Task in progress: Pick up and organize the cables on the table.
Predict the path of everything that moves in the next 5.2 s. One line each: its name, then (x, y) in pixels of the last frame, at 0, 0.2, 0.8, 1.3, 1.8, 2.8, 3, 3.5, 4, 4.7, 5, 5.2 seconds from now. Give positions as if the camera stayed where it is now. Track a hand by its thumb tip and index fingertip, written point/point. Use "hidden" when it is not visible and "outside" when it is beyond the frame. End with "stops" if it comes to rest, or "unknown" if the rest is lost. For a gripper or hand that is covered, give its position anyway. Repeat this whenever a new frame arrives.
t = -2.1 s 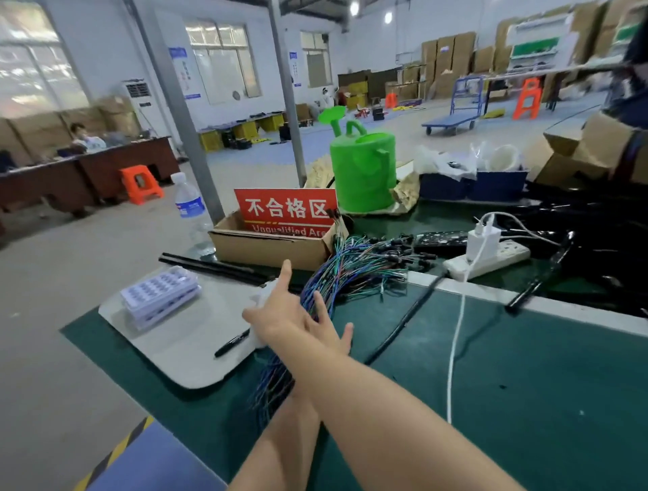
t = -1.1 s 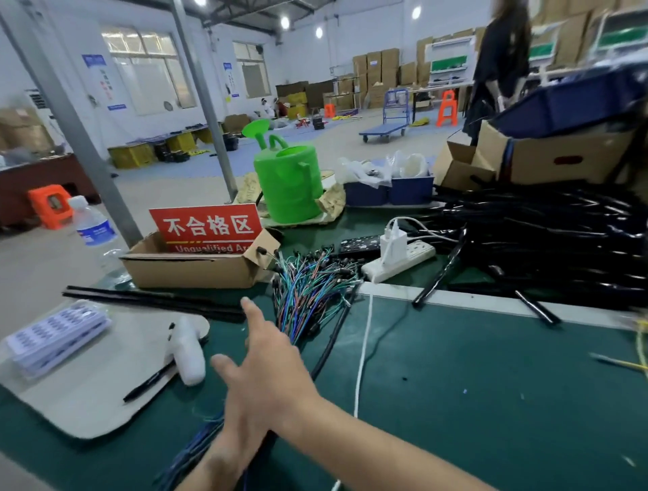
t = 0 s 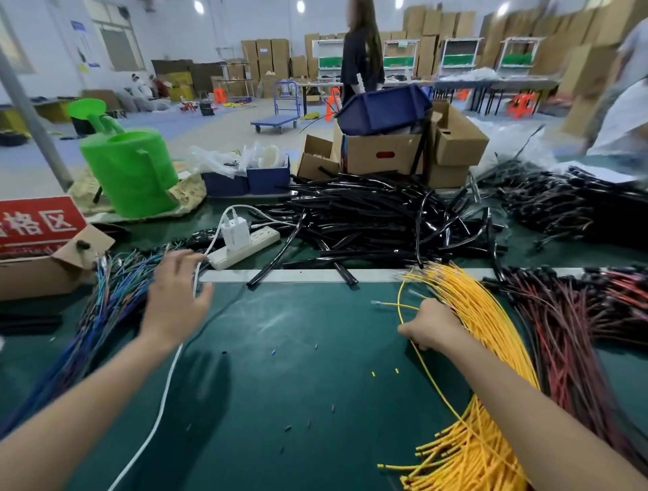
single yellow wire: (416, 351) (391, 360) (322, 357) (327, 364) (349, 275) (322, 364) (325, 368) (331, 320) (339, 314) (332, 295) stops
blue-green wire set with connectors: hidden hidden hidden (90, 176) (319, 298) (326, 311) (329, 309) (332, 322) (327, 334) (342, 297) stops
red-black wire with connector: hidden hidden hidden hidden hidden hidden hidden hidden hidden hidden (580, 185) (638, 51)
left hand: (207, 285)/(201, 260) (216, 274)/(211, 255) (154, 274)/(149, 273) (74, 166)/(84, 173) (316, 307)/(321, 286) (303, 370)/(320, 376) (303, 374)/(316, 382) (307, 384)/(320, 391) (310, 387)/(323, 393) (309, 380)/(319, 384) (309, 379)/(317, 382) (307, 378)/(313, 381)
right hand: (406, 330)/(416, 333) (381, 306)/(382, 317) (315, 336)/(308, 334) (318, 341)/(315, 332) (320, 279)/(302, 284) (325, 329)/(319, 321) (326, 341)/(318, 339) (350, 278)/(346, 285) (380, 287)/(377, 296) (538, 297)/(532, 298) (585, 190)/(592, 191) (639, 58)/(616, 64)

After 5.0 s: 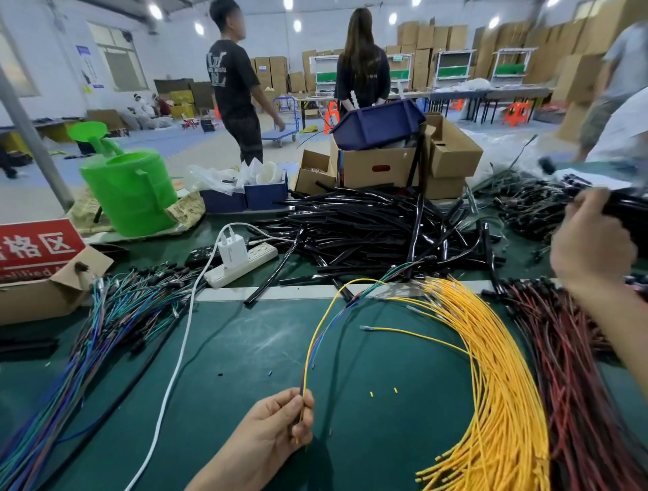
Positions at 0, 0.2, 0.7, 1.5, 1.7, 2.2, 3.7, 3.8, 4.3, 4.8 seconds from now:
single yellow wire: (326, 313) (325, 311) (311, 329) (328, 336) (339, 333) (356, 320) (349, 331) (348, 331) (355, 325) (377, 312)
blue-green wire set with connectors: (336, 314) (335, 315) (317, 339) (315, 353) (322, 346) (345, 332) (337, 332) (337, 332) (345, 327) (368, 311)
red-black wire with connector: (572, 197) (616, 71) (335, 313) (337, 304) (342, 303) (369, 338) hidden hidden (374, 340) (386, 331)
orange-blue wire with connector: hidden hidden hidden hidden hidden hidden (361, 362) (359, 367) (399, 333) (408, 322)
left hand: (305, 402)/(314, 405) (304, 401)/(310, 403) (304, 395)/(310, 402) (306, 410)/(327, 397) (308, 422)/(330, 411) (338, 400)/(356, 401) (353, 406)/(369, 402) (353, 407)/(374, 397) (350, 415)/(375, 411) (336, 369)/(343, 389)
right hand: (577, 203)/(584, 204) (618, 78)/(597, 83) (346, 262)/(339, 268) (358, 263)/(343, 238) (360, 273)/(360, 242) (617, 310)/(618, 306) (373, 282)/(367, 291) (375, 280)/(370, 287) (422, 273)/(416, 272) (316, 351)/(305, 343)

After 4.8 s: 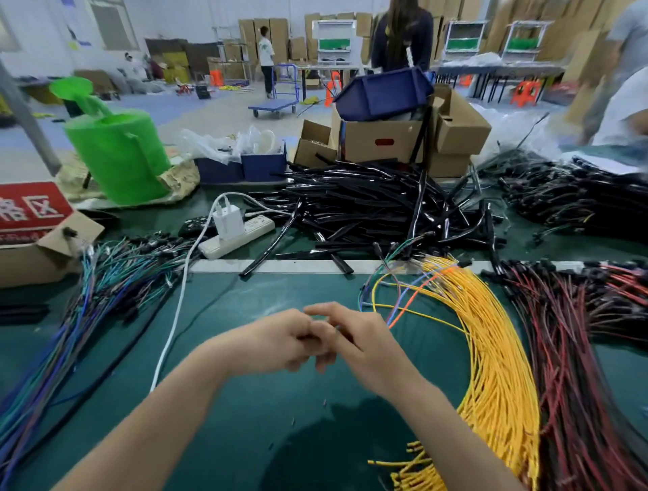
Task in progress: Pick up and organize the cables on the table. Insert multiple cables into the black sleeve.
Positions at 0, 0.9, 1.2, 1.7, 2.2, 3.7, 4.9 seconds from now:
red-black wire with connector: (383, 307) (407, 291) (414, 293) (418, 295) (421, 296) (414, 290) (417, 289)
orange-blue wire with connector: (407, 299) (438, 309) (441, 311) (447, 309) (453, 313) (446, 318) (447, 317)
black sleeve: (273, 244) (273, 244) (273, 244) (273, 244) (278, 236) (214, 411) (234, 389)
left hand: (331, 343)/(338, 363) (293, 310)/(298, 296) (305, 314)/(312, 300) (316, 319)/(323, 306) (254, 270)/(246, 267) (325, 326)/(334, 326) (330, 330)/(342, 300)
right hand: (311, 325)/(300, 316) (330, 325)/(325, 305) (329, 327)/(321, 304) (334, 328)/(325, 310) (347, 328)/(340, 315) (358, 326)/(351, 317) (359, 323)/(354, 316)

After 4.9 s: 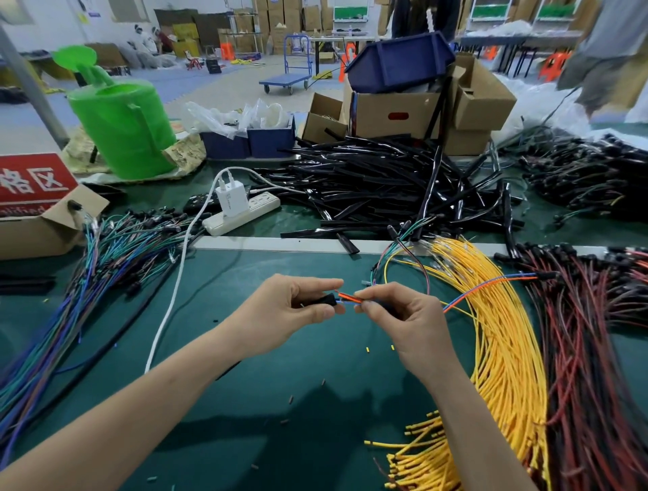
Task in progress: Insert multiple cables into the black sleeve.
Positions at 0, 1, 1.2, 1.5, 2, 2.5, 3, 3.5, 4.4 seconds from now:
single yellow wire: (386, 268) (387, 271) (387, 271) (386, 271) (385, 271) (383, 269) (383, 276) (429, 276) hidden
blue-green wire set with connectors: (378, 265) (379, 265) (378, 266) (378, 266) (377, 264) (375, 264) (377, 268) (405, 260) hidden
orange-blue wire with connector: (456, 301) (458, 302) (459, 301) (459, 300) (459, 301) (458, 300) (446, 301) (436, 298) hidden
black sleeve: (231, 366) (315, 315) (315, 314) (315, 309) (332, 318) (338, 327) (321, 319) (170, 397) (171, 378)
left hand: (331, 310)/(344, 281) (341, 321)/(345, 316) (342, 319)/(342, 311) (337, 312)/(344, 310) (342, 331)/(350, 319) (351, 339)/(348, 341) (348, 324)/(345, 340) (321, 287)/(320, 313) (330, 291)/(333, 319)
right hand: (362, 304)/(356, 297) (354, 323)/(348, 319) (344, 321)/(352, 322) (346, 316)/(347, 310) (345, 321)/(347, 321) (350, 327)/(351, 329) (357, 300)/(360, 327) (358, 258)/(355, 279) (316, 254)/(333, 283)

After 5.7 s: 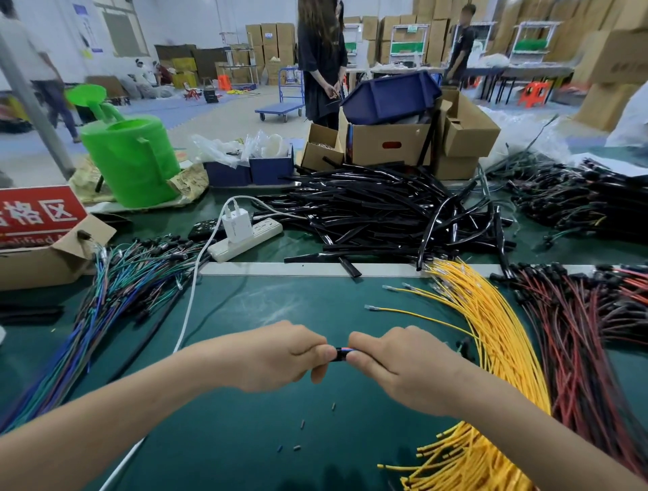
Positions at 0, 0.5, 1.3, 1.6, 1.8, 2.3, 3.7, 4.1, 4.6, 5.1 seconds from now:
black sleeve: (339, 353) (352, 371) (350, 368) (233, 402) (329, 348) (330, 323) (270, 373) (288, 378) stops
left hand: (337, 345)/(318, 378) (350, 354)/(340, 381) (361, 355)/(346, 376) (344, 342)/(337, 362) (287, 363)/(285, 382) (294, 351)/(305, 368) (115, 300)/(105, 290) (103, 291)/(90, 283) (99, 282)/(103, 285) (50, 271)/(62, 271)
right hand: (342, 351)/(361, 358) (340, 381)/(334, 372) (348, 351)/(353, 355) (367, 333)/(382, 330) (417, 321)/(432, 319) (362, 305)/(385, 301) (312, 327)/(302, 315) (315, 331)/(306, 317) stops

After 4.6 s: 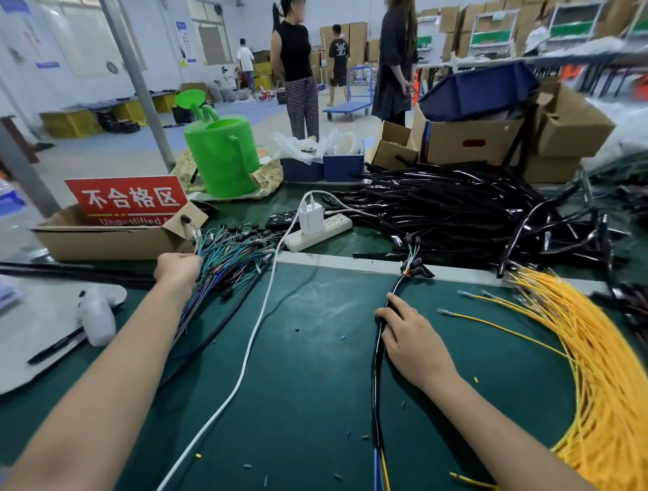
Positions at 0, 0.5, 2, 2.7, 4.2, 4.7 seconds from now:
blue-green wire set with connectors: hidden (181, 242) (332, 248) (413, 263) (405, 292) (419, 299)
single yellow wire: hidden hidden hidden hidden (507, 247) (459, 275)
left hand: (197, 259)/(199, 262) (167, 245)/(174, 246) (297, 216)/(306, 215) (314, 337)/(331, 355) (396, 340)/(418, 349) (406, 354)/(428, 359)
right hand: (386, 324)/(375, 314) (387, 324)/(376, 316) (295, 316)/(303, 284) (519, 170)/(512, 181) (501, 183)/(494, 193) (441, 239)/(434, 246)

